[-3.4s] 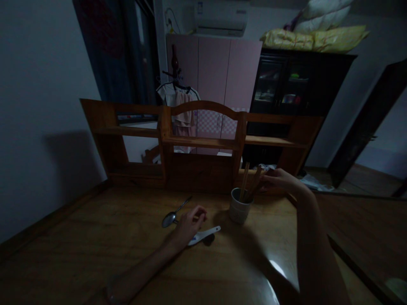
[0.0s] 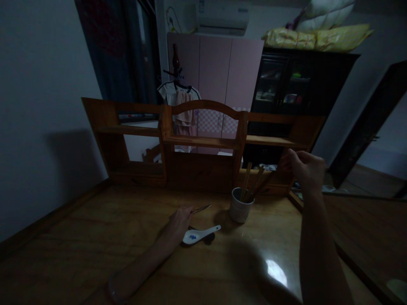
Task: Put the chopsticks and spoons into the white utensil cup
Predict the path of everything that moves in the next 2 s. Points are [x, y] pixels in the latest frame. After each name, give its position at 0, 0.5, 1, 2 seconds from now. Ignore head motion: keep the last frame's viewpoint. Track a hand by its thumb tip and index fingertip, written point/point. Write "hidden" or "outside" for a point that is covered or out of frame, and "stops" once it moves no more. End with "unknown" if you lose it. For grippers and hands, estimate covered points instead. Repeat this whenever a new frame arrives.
left hand: [190, 213]/[195, 211] [186, 214]/[200, 202] [190, 213]/[203, 205] [194, 212]/[209, 204]

